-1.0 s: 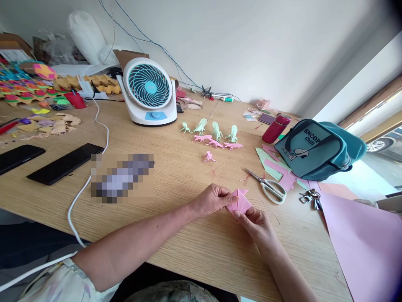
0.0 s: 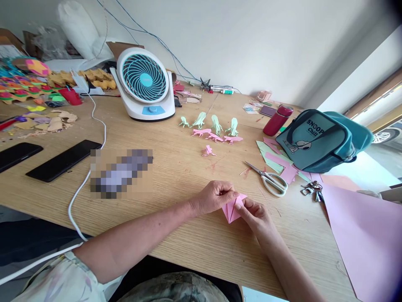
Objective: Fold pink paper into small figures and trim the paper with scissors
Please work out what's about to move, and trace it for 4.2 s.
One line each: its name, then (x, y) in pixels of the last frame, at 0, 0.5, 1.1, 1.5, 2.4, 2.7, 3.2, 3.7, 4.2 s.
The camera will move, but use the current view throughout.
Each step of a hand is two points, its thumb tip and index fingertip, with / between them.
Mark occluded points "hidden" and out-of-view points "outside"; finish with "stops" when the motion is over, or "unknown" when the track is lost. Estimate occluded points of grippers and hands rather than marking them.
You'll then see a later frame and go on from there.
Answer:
folded pink origami paper: (233, 207) (234, 206) (234, 198) (235, 200) (229, 197) (231, 190) (234, 187) (230, 182) (233, 188)
left hand: (239, 193)/(224, 200) (238, 193)/(227, 201) (236, 185)/(227, 194) (236, 188)/(229, 196) (235, 184)/(225, 192) (236, 186)/(226, 191) (234, 187)/(231, 190) (233, 181)/(226, 173) (237, 189)/(231, 177)
right hand: (234, 205)/(235, 215) (228, 210)/(237, 216) (227, 213)/(231, 217) (227, 211)/(231, 216) (233, 189)/(234, 196) (237, 187)/(238, 193) (241, 186)/(239, 192) (241, 192)/(236, 184) (241, 195)/(236, 193)

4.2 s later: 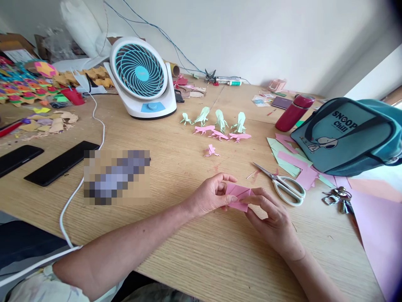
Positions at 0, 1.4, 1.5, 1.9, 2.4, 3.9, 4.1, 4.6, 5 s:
left hand: (243, 200)/(236, 183) (241, 203)/(246, 197) (242, 203)/(249, 197) (243, 202)/(247, 202) (245, 205)/(245, 199) (248, 205)/(244, 202) (251, 205)/(249, 203) (248, 205)/(251, 201) (247, 203)/(250, 197)
right hand: (247, 206)/(242, 205) (244, 200)/(247, 201) (244, 202)/(248, 201) (245, 196)/(250, 199) (245, 196)/(250, 199) (242, 199)/(248, 183) (242, 200)/(247, 182) (245, 201)/(250, 184) (242, 201)/(247, 186)

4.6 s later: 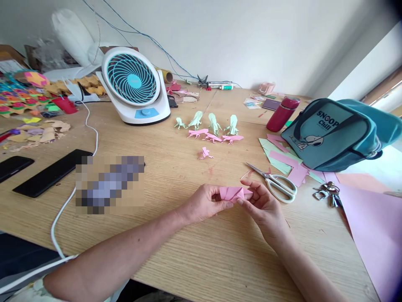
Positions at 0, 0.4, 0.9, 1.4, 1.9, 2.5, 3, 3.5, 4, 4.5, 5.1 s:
folded pink origami paper: (234, 194) (232, 193) (231, 197) (229, 193) (233, 196) (232, 191) (228, 204) (227, 197) (228, 199) (227, 195) (227, 200)
left hand: (240, 204)/(244, 200) (239, 203)/(243, 196) (237, 205)/(226, 211) (240, 202)/(238, 202) (238, 205)/(243, 201) (240, 204)/(241, 197) (236, 200)/(226, 203) (231, 194)/(225, 195) (231, 192)/(218, 205) (228, 187)/(223, 204) (234, 196)/(226, 201)
right hand: (237, 201)/(242, 184) (234, 201)/(240, 186) (236, 197)/(237, 181) (237, 196)/(237, 178) (238, 196)/(239, 179) (236, 197)/(234, 198) (234, 199)/(238, 214) (230, 203)/(232, 211) (232, 200)/(236, 209) (233, 200)/(234, 207) (234, 199)/(234, 197)

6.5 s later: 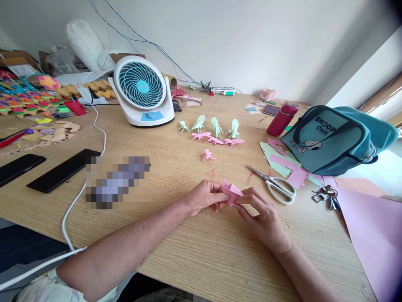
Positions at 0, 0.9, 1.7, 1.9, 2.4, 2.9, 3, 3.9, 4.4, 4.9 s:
folded pink origami paper: (231, 192) (234, 193) (233, 191) (232, 192) (229, 191) (227, 191) (226, 191) (223, 193) (224, 194) (230, 187)
right hand: (238, 206)/(235, 206) (237, 197)/(242, 185) (238, 197)/(240, 186) (236, 197)/(239, 186) (238, 196)/(241, 186) (237, 196)/(240, 186) (237, 195)/(240, 185) (232, 199)/(234, 205) (231, 202)/(235, 207) (239, 199)/(239, 202)

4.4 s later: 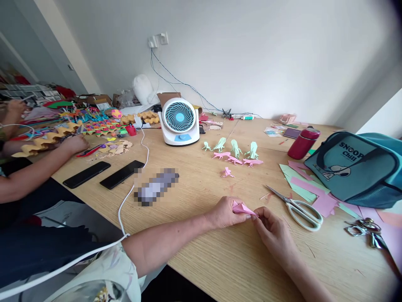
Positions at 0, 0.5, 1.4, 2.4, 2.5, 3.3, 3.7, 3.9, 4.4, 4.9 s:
folded pink origami paper: (242, 208) (248, 202) (251, 209) (251, 204) (251, 204) (249, 203) (251, 210) (251, 212) (249, 215) (248, 210)
left hand: (254, 219)/(249, 218) (252, 210)/(247, 211) (254, 218)/(247, 217) (251, 207)/(246, 211) (250, 206)/(247, 210) (248, 201)/(242, 209) (248, 209)/(244, 214) (250, 210)/(245, 214) (252, 214)/(245, 218) (248, 209)/(239, 212)
right hand: (249, 216)/(254, 222) (257, 213)/(257, 218) (251, 216)/(255, 223) (256, 217)/(257, 224) (257, 217)/(257, 225) (254, 218)/(253, 224) (257, 213)/(258, 223) (254, 214)/(257, 225) (249, 217)/(253, 227) (247, 217)/(254, 231)

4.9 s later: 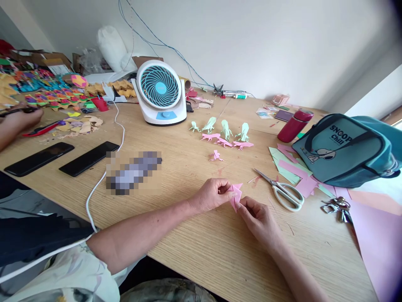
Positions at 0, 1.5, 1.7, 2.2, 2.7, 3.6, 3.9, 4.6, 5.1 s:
folded pink origami paper: (236, 195) (235, 194) (237, 191) (237, 191) (234, 194) (235, 205) (236, 205) (247, 197) (242, 198)
left hand: (236, 195)/(225, 198) (242, 196)/(233, 200) (244, 199)/(235, 201) (244, 202)/(236, 203) (242, 197)/(234, 204) (246, 207)/(227, 206) (244, 207)/(228, 206) (246, 213)/(247, 200) (243, 204)/(245, 202)
right hand: (234, 203)/(240, 215) (233, 209)/(240, 221) (233, 207)/(240, 218) (231, 209)/(238, 218) (230, 208)/(235, 221) (240, 200)/(239, 205) (240, 200)/(237, 203) (245, 197)/(244, 199) (248, 195)/(243, 195)

